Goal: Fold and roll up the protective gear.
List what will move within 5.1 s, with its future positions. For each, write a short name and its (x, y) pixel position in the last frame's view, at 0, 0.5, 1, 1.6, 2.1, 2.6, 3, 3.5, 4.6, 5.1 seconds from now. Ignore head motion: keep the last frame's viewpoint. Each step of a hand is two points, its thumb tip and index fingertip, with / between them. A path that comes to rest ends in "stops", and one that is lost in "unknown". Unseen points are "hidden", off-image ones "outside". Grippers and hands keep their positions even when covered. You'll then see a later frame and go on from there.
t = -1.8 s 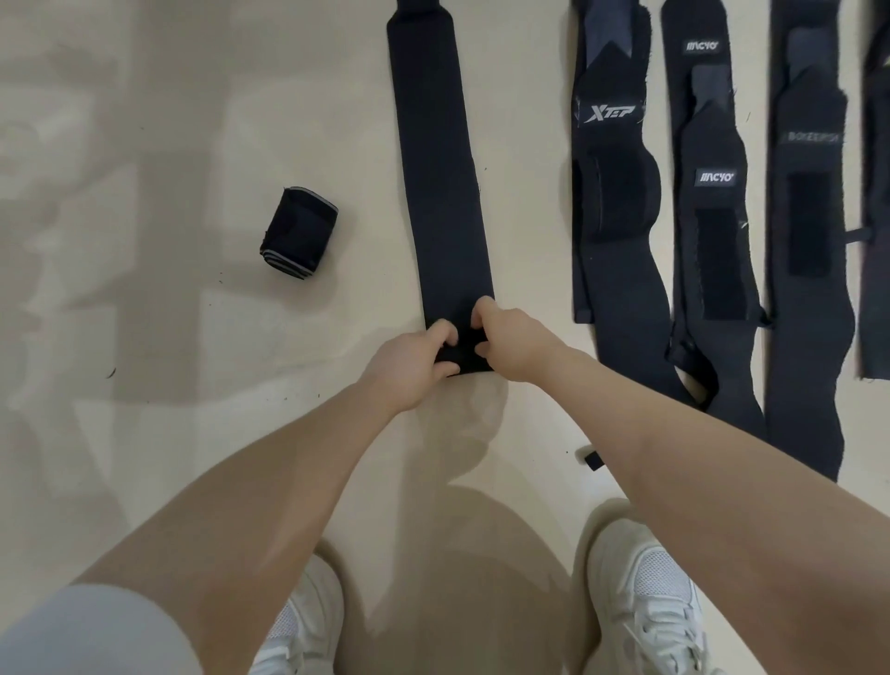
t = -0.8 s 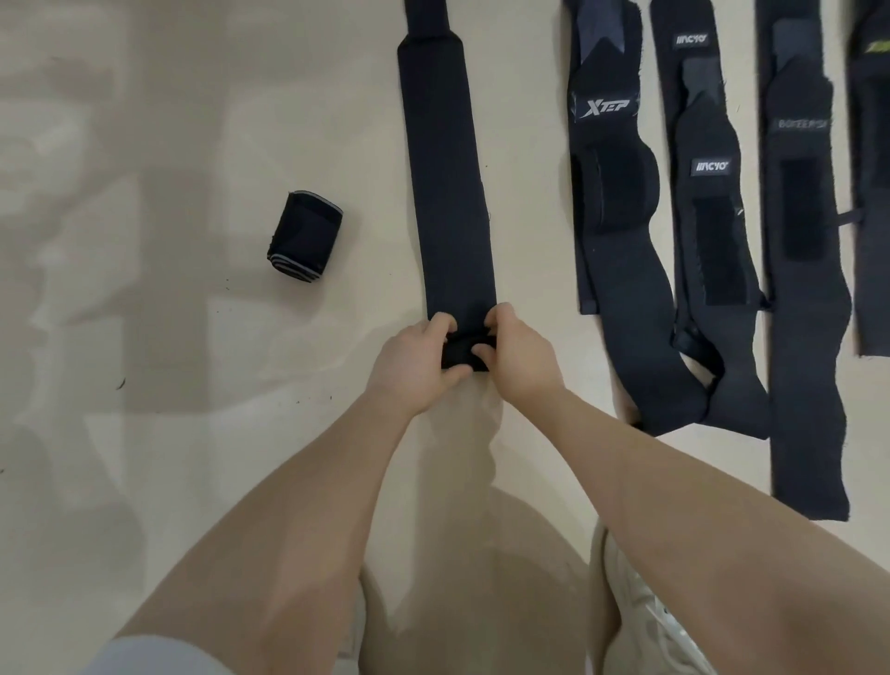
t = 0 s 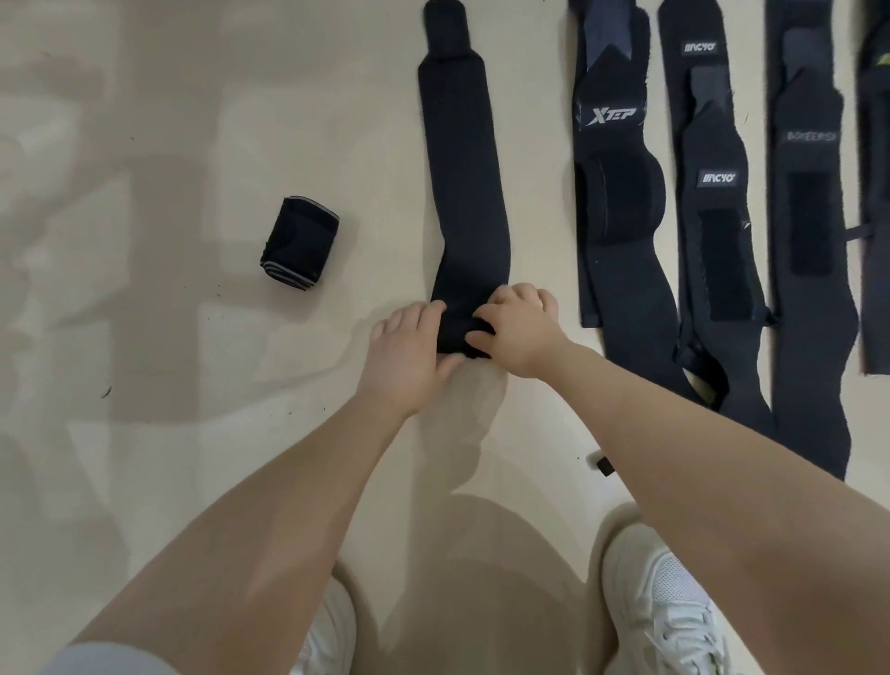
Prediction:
black Xueying wrist wrap: (469, 195) (462, 213) (481, 221) (490, 225) (473, 217) (477, 199) (471, 191) (479, 221) outside outside
left hand: (454, 339)/(442, 298) (455, 334)/(446, 325) (461, 320)/(483, 290) (471, 366)/(466, 305) (465, 316)/(461, 295) (483, 286)/(463, 246) (482, 287)/(463, 247) (483, 275)/(480, 268) outside outside
right hand: (469, 321)/(474, 318) (473, 306)/(475, 301) (466, 344)/(482, 328) (476, 319)/(490, 311) (487, 333)/(492, 291) (487, 273)/(506, 270) (491, 254)/(502, 251) (483, 279)/(487, 270) outside/(519, 13) outside

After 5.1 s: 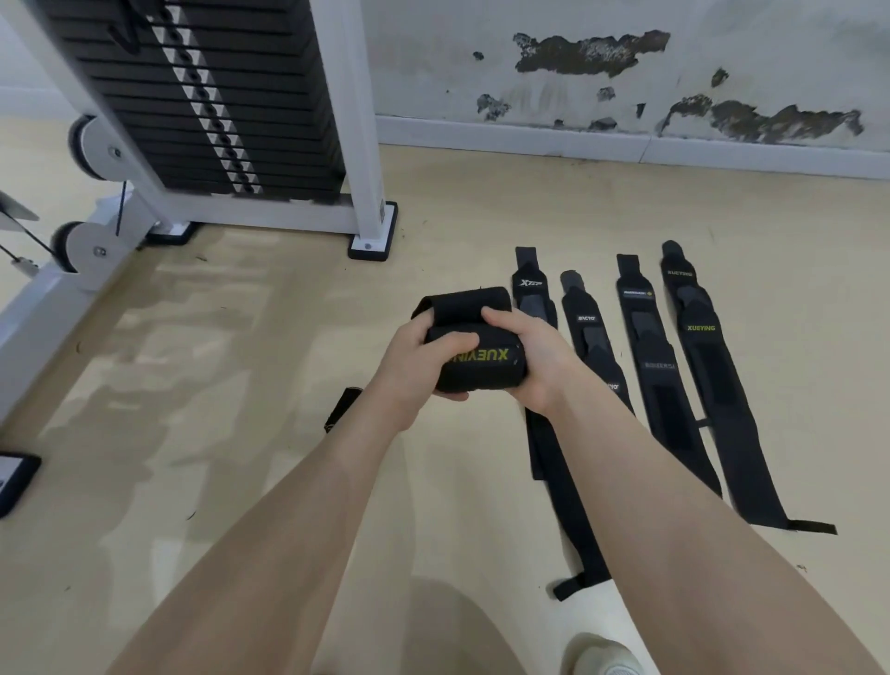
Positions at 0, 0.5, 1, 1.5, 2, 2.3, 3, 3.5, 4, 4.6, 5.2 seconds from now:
black Xueying wrist wrap: (473, 341) (470, 369) (488, 325) (451, 336) (470, 332) (471, 342) (409, 343) (434, 346) (433, 373) (402, 416) (393, 414)
pair of black Xtep wrist wraps: (548, 438) (548, 438) (548, 438) (548, 438) (548, 438) (548, 438) (548, 438) (548, 438) (548, 438) (548, 438) (527, 381)
left hand: (474, 332)/(476, 307) (458, 322)/(471, 350) (474, 315)/(485, 288) (440, 310)/(452, 305) (467, 310)/(459, 309) (464, 329)/(464, 308) (402, 318)/(424, 320) (434, 326)/(444, 333) (454, 375)/(408, 336) (359, 445)/(368, 422) (398, 440)/(396, 399)
right hand: (479, 311)/(466, 314) (466, 348)/(462, 342) (478, 297)/(471, 287) (445, 327)/(441, 297) (468, 306)/(454, 302) (512, 272)/(499, 267) (420, 342)/(397, 336) (427, 330)/(447, 288) (410, 402)/(437, 362) (394, 425)/(417, 407) (527, 445)/(536, 420)

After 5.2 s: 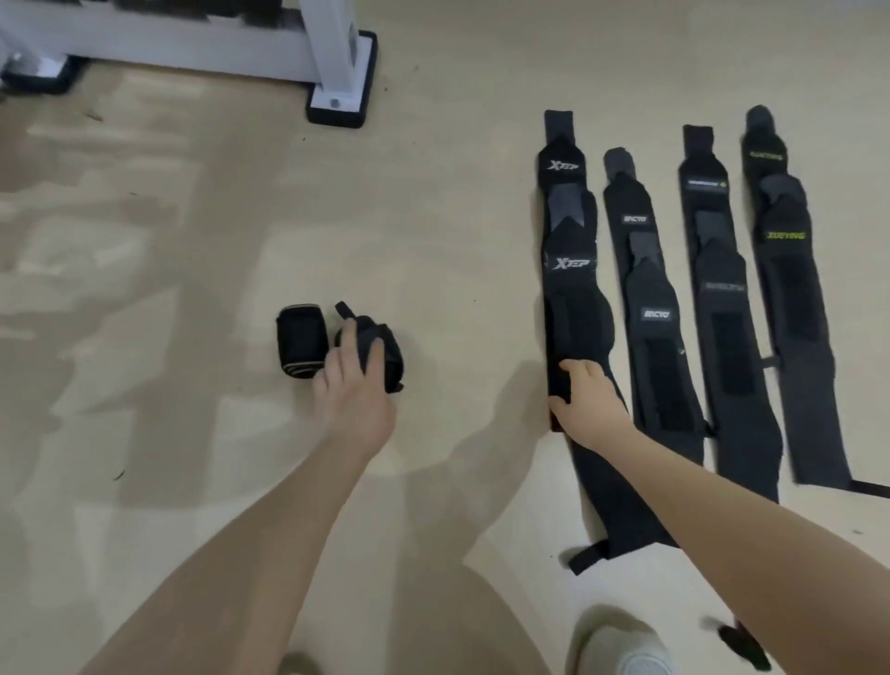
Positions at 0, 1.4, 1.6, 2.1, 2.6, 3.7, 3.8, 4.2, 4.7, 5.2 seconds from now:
pair of black Xtep wrist wraps: (581, 334) (754, 312) (713, 350) (626, 409) (735, 485) (587, 430) (583, 419) (580, 415) (581, 408) (562, 382)
left hand: (380, 389)/(376, 334) (501, 352)/(505, 359) (466, 382)/(445, 364) (486, 446)/(466, 444) (547, 452)/(544, 461) (537, 474)/(533, 475) (542, 488)/(535, 475) (522, 467)/(515, 462) (511, 476)/(511, 465) (535, 450)/(537, 425)
right hand: (550, 395)/(562, 360) (504, 389)/(513, 329) (492, 395)/(483, 354) (535, 456)/(547, 436) (557, 468)/(542, 439) (552, 490)/(540, 464) (556, 481)/(537, 463) (545, 494)/(546, 470) (542, 477)/(547, 469) (551, 479)/(549, 462)

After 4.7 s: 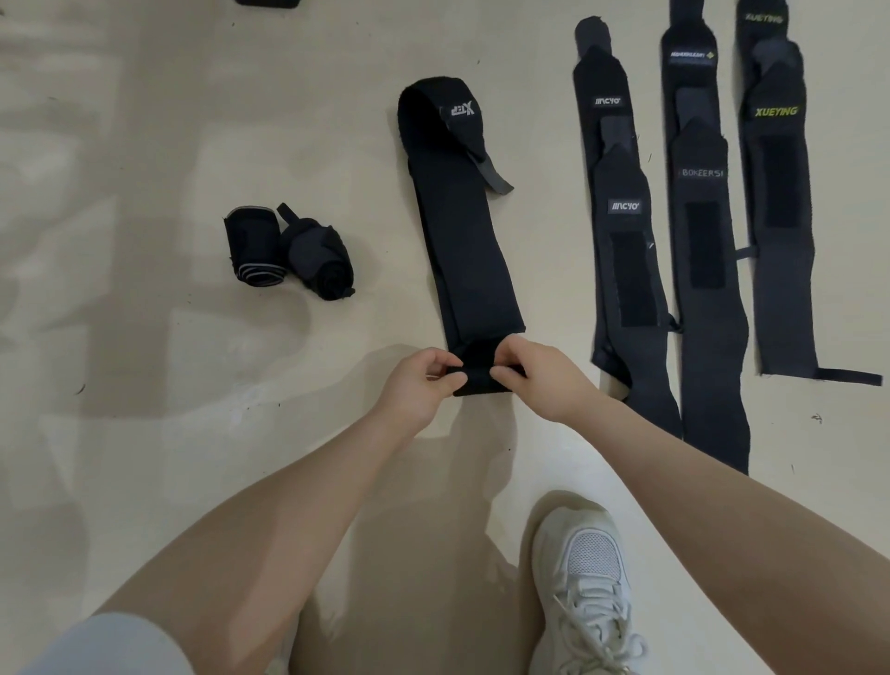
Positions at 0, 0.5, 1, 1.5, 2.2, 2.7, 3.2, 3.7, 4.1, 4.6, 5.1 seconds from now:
pair of black Xtep wrist wraps: (463, 241) (462, 241) (461, 241) (464, 245) (461, 241) (462, 239) (463, 236) (465, 228) (465, 218) stops
left hand: (461, 372)/(462, 362) (490, 348)/(493, 325) (459, 334)/(469, 330) (496, 378)/(487, 355) (487, 376)/(483, 348) (471, 364)/(476, 353) (469, 357)/(472, 337) (485, 355)/(474, 339) (466, 316)/(458, 306) (455, 316)/(467, 281) (430, 242)/(413, 245)
right hand: (492, 371)/(498, 364) (507, 377)/(508, 363) (511, 378)/(508, 368) (511, 380)/(519, 363) (519, 362)/(509, 350) (522, 344)/(506, 339) (504, 350)/(493, 338) (501, 324)/(499, 324) (496, 327)/(503, 309) (497, 301)/(493, 297) (462, 277)/(468, 270)

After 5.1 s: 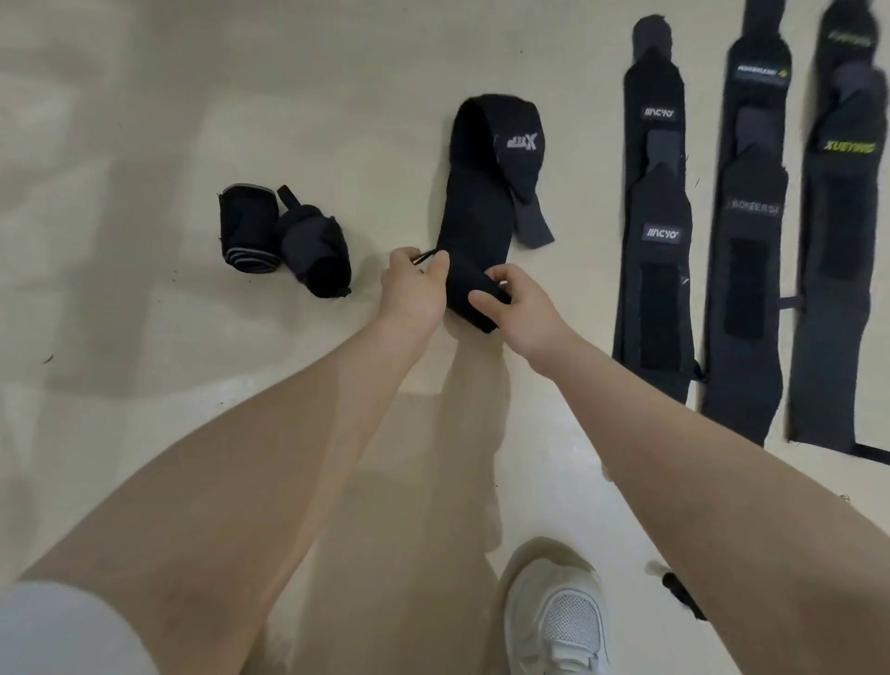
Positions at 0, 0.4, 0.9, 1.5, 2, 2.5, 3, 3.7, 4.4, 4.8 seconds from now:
pair of black Xtep wrist wraps: (481, 223) (425, 253) (369, 322) (354, 365) (340, 369) (342, 331) (353, 297) (370, 245) (389, 236) (391, 261)
left hand: (438, 248)/(420, 248) (395, 216)/(399, 209) (333, 285)/(329, 256) (336, 279)/(359, 230) (344, 317)/(342, 258) (332, 239)/(304, 204) (330, 219)/(335, 188) (333, 136)/(386, 183) (358, 232)/(342, 112) (322, 143)/(398, 221)
right hand: (469, 291)/(476, 284) (381, 244)/(370, 251) (433, 312)/(415, 296) (422, 347)/(441, 318) (309, 279)/(309, 264) (349, 228)/(341, 213) (363, 187)/(393, 162) (367, 193)/(353, 106) (392, 120)/(352, 174) (367, 219)/(388, 178)

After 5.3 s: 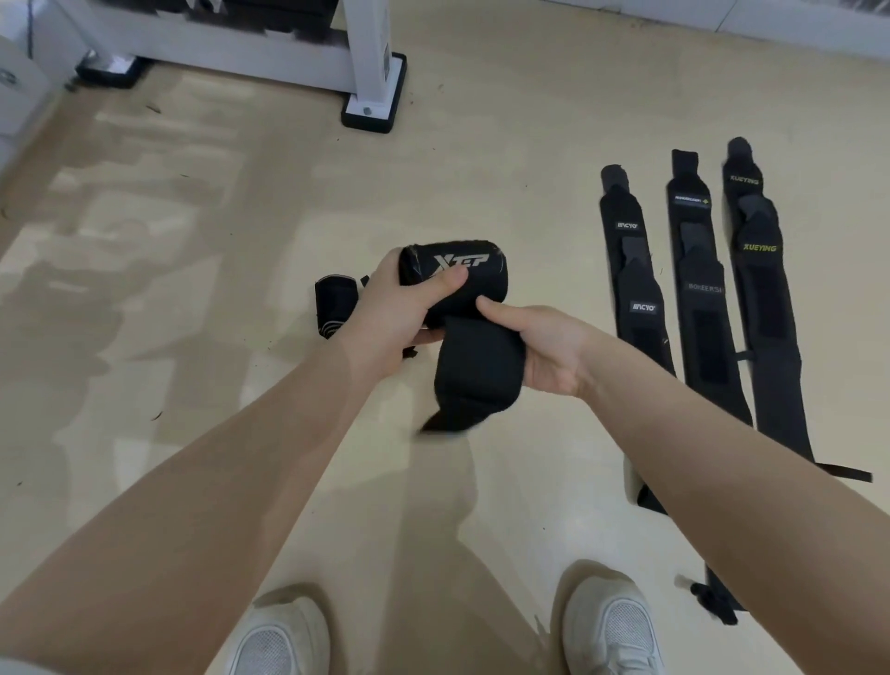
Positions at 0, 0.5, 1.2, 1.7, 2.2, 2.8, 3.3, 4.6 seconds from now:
pair of black Xtep wrist wraps: (466, 303) (490, 292) (482, 334) (455, 283) (436, 292) (479, 315) (504, 361) (517, 334)
left hand: (462, 266)/(444, 257) (490, 292)/(481, 231) (476, 296)/(476, 304) (461, 287)/(442, 260) (449, 301)/(431, 272) (461, 278)/(478, 291) (519, 367)/(514, 311) (538, 317)/(528, 318)
right hand: (472, 310)/(452, 326) (512, 272)/(456, 296) (479, 309)/(471, 301) (497, 294)/(510, 246) (460, 310)/(462, 315) (485, 283)/(483, 277) (475, 288)/(473, 322) (559, 321)/(541, 327)

